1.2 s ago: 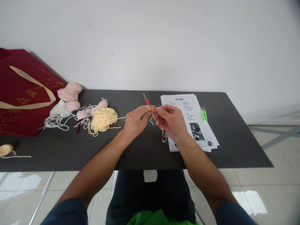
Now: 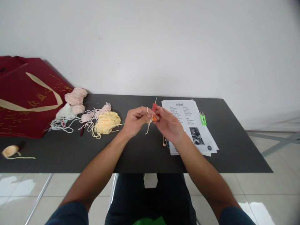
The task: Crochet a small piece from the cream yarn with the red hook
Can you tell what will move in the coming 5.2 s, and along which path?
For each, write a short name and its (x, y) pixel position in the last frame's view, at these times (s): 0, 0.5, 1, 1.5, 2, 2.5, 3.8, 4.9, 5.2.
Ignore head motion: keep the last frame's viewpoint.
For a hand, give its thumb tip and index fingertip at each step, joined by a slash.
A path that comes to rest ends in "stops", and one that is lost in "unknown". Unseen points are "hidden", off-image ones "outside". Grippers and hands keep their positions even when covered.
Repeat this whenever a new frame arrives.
red crochet hook: (154, 108) (156, 111) (160, 110) (160, 111) (162, 114) stops
small cream crochet piece with orange stitch marker: (151, 119) (151, 121) (147, 111) (147, 113) (148, 115) stops
left hand: (152, 116)/(154, 114) (152, 118)/(153, 117) (151, 112)/(149, 107) (153, 113)/(150, 103) (153, 114)/(150, 103) (153, 114)/(150, 104) (153, 114)/(151, 105) stops
right hand: (159, 109)/(156, 110) (159, 110)/(151, 111) (161, 108)/(163, 110) (163, 107)/(163, 108) (155, 113)/(160, 111) stops

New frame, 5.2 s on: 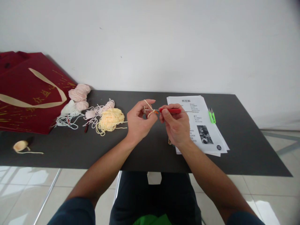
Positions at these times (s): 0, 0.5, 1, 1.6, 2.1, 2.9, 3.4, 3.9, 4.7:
red crochet hook: (171, 111) (172, 110) (169, 110) (165, 107) (168, 107) (165, 108) (170, 111) (169, 110) (163, 105)
small cream crochet piece with orange stitch marker: (155, 112) (156, 112) (156, 118) (156, 115) (156, 112) (155, 115) (160, 116) (159, 116) (151, 108)
left hand: (155, 114)/(155, 102) (159, 111)/(155, 102) (157, 112)/(157, 106) (157, 110)/(156, 104) (161, 111)/(156, 99) (157, 111)/(154, 103) (162, 113)/(160, 107) (161, 112)/(159, 105) (154, 107)/(149, 95)
right hand: (163, 109)/(167, 109) (164, 110)/(169, 109) (160, 110)/(164, 109) (166, 106)/(163, 108) (164, 107)/(164, 108) (159, 108)/(160, 106) (181, 124)/(182, 118) (179, 124)/(182, 120) (156, 103)/(157, 103)

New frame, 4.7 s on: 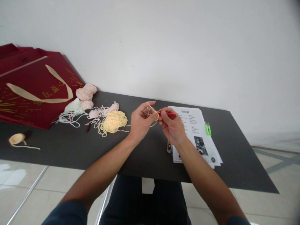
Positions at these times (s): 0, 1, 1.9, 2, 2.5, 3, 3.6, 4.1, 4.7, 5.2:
red crochet hook: (168, 114) (179, 118) (181, 122) (181, 123) (171, 129) (174, 124) (182, 119) (185, 118) (184, 116) (183, 115)
left hand: (159, 114)/(155, 102) (158, 116)/(155, 107) (157, 116)/(154, 107) (157, 116)/(153, 108) (156, 112)/(150, 105) (157, 112)/(154, 101) (160, 117)/(157, 103) (158, 119)/(159, 104) (160, 117)/(159, 107) (160, 117)/(159, 107)
right hand: (162, 111)/(162, 111) (171, 115)/(174, 117) (169, 119)/(175, 120) (168, 119)/(174, 120) (160, 125)/(161, 121) (162, 121)/(165, 117) (170, 118)/(174, 118) (174, 117)/(178, 116) (177, 114)/(179, 116) (177, 113)/(179, 115)

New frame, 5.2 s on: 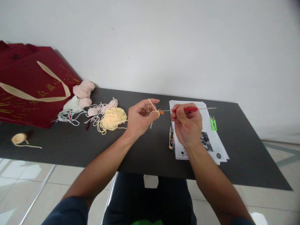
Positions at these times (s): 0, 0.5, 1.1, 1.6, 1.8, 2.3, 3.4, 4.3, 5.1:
red crochet hook: (186, 109) (182, 109) (178, 109) (180, 110) (181, 110) (182, 110) (177, 110) (175, 112) (175, 113)
left hand: (160, 112)/(159, 102) (160, 113)/(158, 102) (160, 113)/(158, 105) (157, 111)/(156, 105) (157, 110)/(157, 105) (157, 109)/(156, 105) (161, 111)/(158, 98) (161, 111)/(154, 93) (159, 108)/(154, 96)
right hand: (179, 107)/(182, 110) (175, 106)/(177, 110) (175, 104)/(175, 109) (176, 106)/(178, 110) (176, 107)/(178, 111) (176, 107)/(179, 111) (171, 107)/(170, 108) (171, 109)/(169, 109) (168, 111)/(169, 108)

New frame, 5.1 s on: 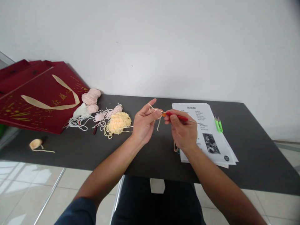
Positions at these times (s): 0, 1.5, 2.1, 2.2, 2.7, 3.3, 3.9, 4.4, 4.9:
red crochet hook: (177, 116) (184, 114) (179, 112) (176, 113) (175, 114) (175, 114) (187, 115) (186, 118) (177, 128)
small cream crochet piece with orange stitch marker: (160, 114) (155, 121) (159, 117) (160, 116) (161, 117) (161, 117) (160, 116) (159, 115) (156, 113)
left hand: (162, 112)/(156, 100) (157, 118)/(160, 104) (160, 115)/(158, 110) (163, 114)/(160, 110) (164, 116)/(160, 103) (164, 115)/(159, 101) (162, 114)/(158, 102) (160, 113)/(157, 103) (157, 111)/(151, 102)
right hand: (170, 115)/(171, 112) (177, 113)/(179, 114) (177, 110)/(176, 111) (175, 110)/(173, 111) (172, 111)/(172, 112) (171, 112)/(171, 112) (179, 114)/(182, 114) (176, 116)/(180, 117) (165, 126)/(167, 122)

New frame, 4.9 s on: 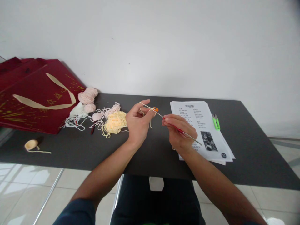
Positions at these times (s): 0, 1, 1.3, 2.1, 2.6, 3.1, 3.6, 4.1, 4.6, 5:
red crochet hook: (175, 127) (171, 125) (177, 114) (184, 113) (178, 111) (174, 112) (171, 127) (178, 112) (181, 114) (181, 114)
small cream crochet piece with orange stitch marker: (154, 111) (155, 110) (158, 112) (157, 118) (159, 115) (158, 115) (157, 113) (158, 115) (154, 118) (152, 121)
left hand: (155, 110)/(149, 101) (156, 108)/(151, 98) (159, 112)/(155, 98) (157, 116)/(158, 104) (162, 115)/(160, 110) (160, 113)/(156, 100) (158, 109)/(154, 99) (161, 115)/(158, 100) (157, 117)/(156, 103) (151, 120)/(157, 112)
right hand: (163, 124)/(165, 121) (162, 123)/(163, 118) (169, 114)/(171, 112) (175, 112)/(180, 113) (173, 109)/(175, 109) (170, 109)/(171, 110) (161, 125)/(162, 120) (172, 112)/(175, 111) (173, 115)/(178, 113) (174, 116)/(178, 114)

